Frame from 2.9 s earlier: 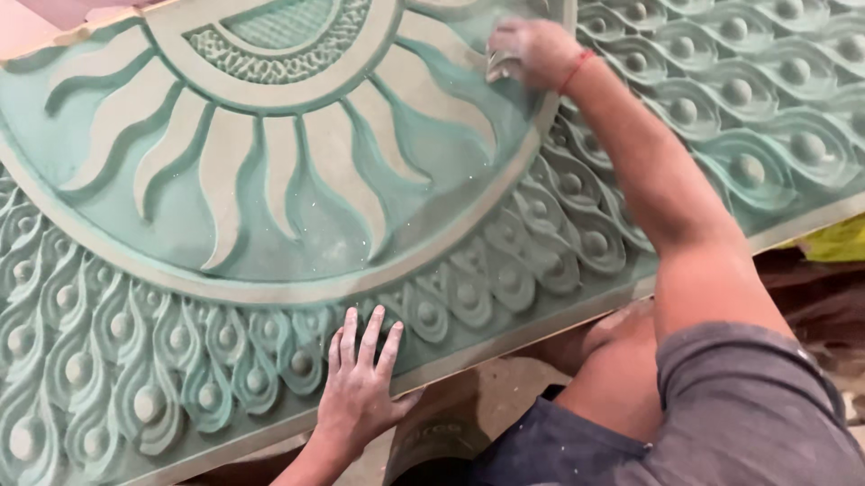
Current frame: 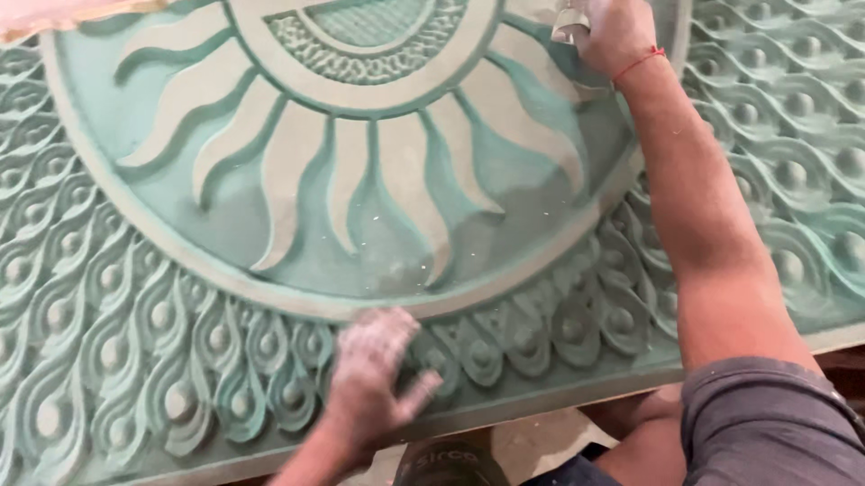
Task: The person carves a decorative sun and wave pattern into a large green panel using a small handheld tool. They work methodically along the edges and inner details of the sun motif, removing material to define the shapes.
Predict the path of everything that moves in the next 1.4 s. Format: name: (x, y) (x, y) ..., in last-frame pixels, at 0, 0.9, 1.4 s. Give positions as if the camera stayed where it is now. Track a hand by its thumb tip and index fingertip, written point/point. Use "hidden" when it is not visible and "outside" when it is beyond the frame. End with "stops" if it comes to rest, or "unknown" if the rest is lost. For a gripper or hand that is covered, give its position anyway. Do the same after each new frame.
small folded piece of sandpaper: (569, 24) (555, 21) (548, 19)
left hand: (433, 380)/(410, 321) (351, 206)/(304, 166) (350, 206)/(310, 170)

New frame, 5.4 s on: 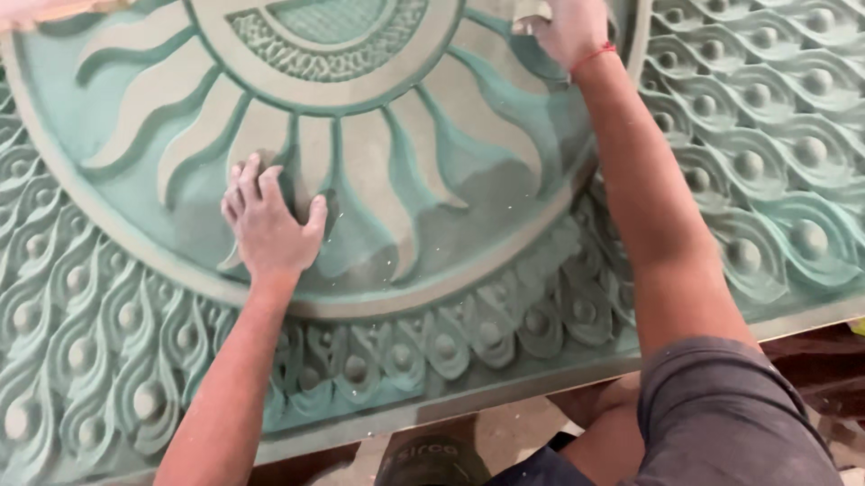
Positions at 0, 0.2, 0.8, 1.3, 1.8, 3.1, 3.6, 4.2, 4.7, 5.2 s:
small folded piece of sandpaper: hidden hidden (610, 0) (605, 9) (554, 1) (578, 5) (592, 8) (521, 20) (625, 25) (614, 16)

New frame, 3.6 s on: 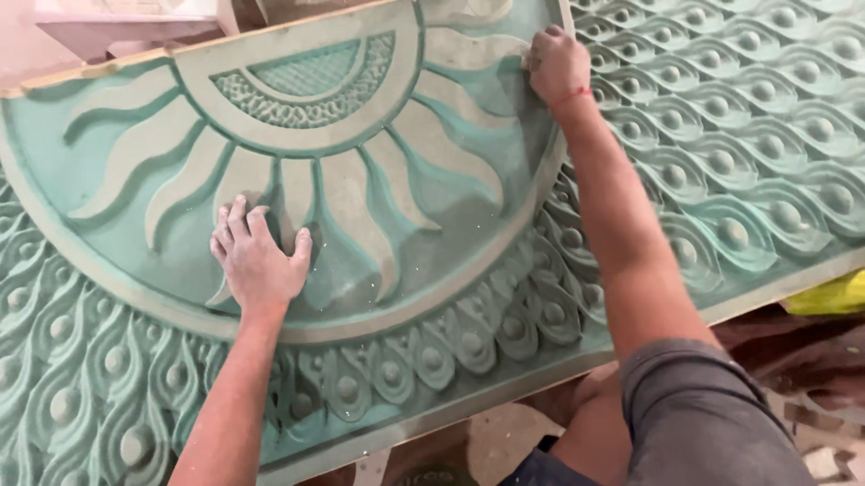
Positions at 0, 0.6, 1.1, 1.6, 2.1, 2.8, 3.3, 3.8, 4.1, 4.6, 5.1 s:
small folded piece of sandpaper: (530, 59) (472, 71) (559, 71) (549, 65) (532, 51) (541, 61) (542, 60) (530, 60) (479, 71) (528, 59) (492, 57)
right hand: (534, 58)/(539, 56) (479, 75)/(479, 64) (553, 74)/(566, 68) (550, 67)/(558, 60) (534, 54)/(541, 46) (538, 62)/(550, 55) (542, 66)/(553, 57) (527, 63)/(537, 52) (482, 74)/(484, 61) (527, 60)/(534, 51) (491, 64)/(504, 52)

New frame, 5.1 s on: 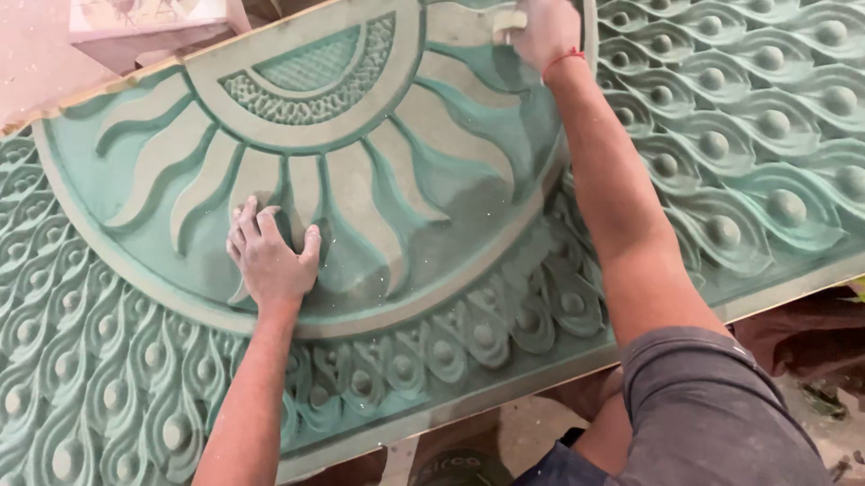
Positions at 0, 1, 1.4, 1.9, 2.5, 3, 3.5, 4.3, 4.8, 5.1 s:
small folded piece of sandpaper: (508, 24) (563, 18) (533, 14) (562, 18) (562, 14) (514, 19) (561, 19) (539, 13) (553, 41) (550, 217)
left hand: (312, 230)/(275, 209) (319, 217)/(277, 197) (320, 213)/(276, 193) (319, 216)/(277, 196) (319, 217)/(276, 196) (319, 215)/(277, 194) (319, 217)/(277, 197) (314, 217)/(272, 196) (321, 207)/(276, 182) (340, 234)/(292, 192)
right hand: (507, 32)/(522, 18) (556, 19)/(569, 11) (522, 12)/(536, 1) (554, 23)/(572, 13) (555, 20)/(571, 14) (508, 26)/(526, 7) (558, 22)/(569, 12) (539, 15)/(550, 8) (554, 50)/(558, 32) (553, 240)/(556, 221)

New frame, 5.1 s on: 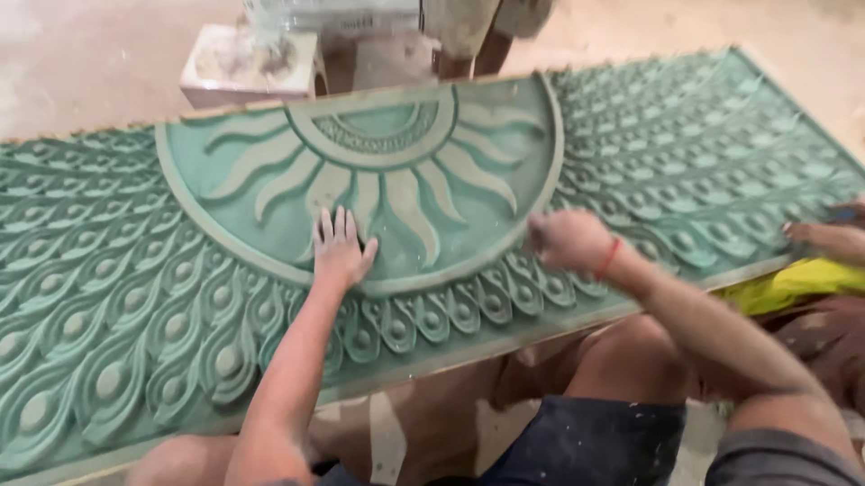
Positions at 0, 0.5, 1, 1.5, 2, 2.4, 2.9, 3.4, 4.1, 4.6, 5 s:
small folded piece of sandpaper: (537, 229) (505, 263) (520, 236) (487, 272) (482, 286) (491, 282) (493, 282) (480, 230) (421, 159) (406, 169) (415, 166)
left hand: (379, 237)/(348, 203) (390, 286)/(379, 279) (296, 263)/(286, 263) (309, 278)/(301, 265) (325, 293)/(318, 282) (354, 316)/(342, 306) (354, 333)/(340, 326) (254, 257)/(243, 261) (267, 252)/(260, 258) (284, 261)/(277, 266) (299, 273)/(290, 276)
right hand: (538, 244)/(540, 233) (500, 273)/(506, 259) (512, 248)/(517, 234) (495, 281)/(488, 272) (493, 298)/(482, 289) (488, 293)/(485, 275) (488, 288)/(488, 273) (468, 234)/(476, 229) (417, 160)/(426, 155) (419, 166)/(412, 163) unknown

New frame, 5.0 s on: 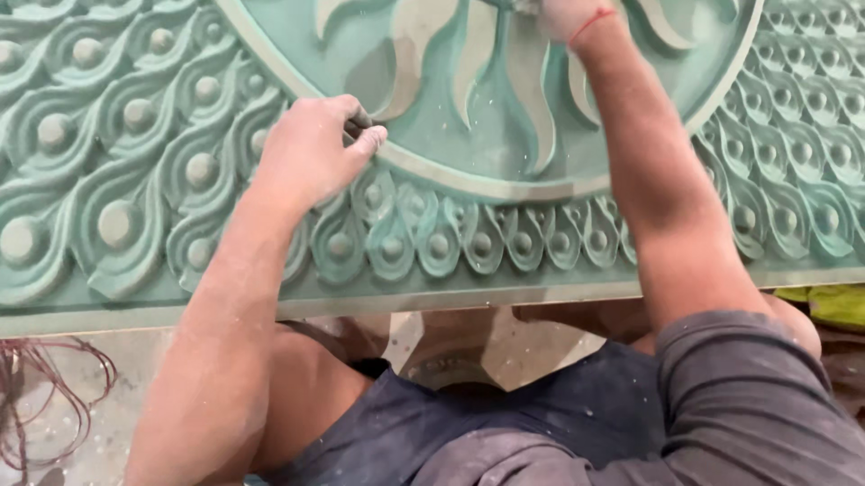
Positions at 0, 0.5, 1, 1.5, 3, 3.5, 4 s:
small folded piece of sandpaper: (532, 3) (550, 1) outside outside outside outside outside
left hand: (380, 133)/(362, 131) (382, 179)/(366, 166) (399, 176)/(377, 164) (397, 190)/(371, 176) (363, 163)/(343, 149) (360, 167)/(339, 150) (371, 173)/(352, 152)

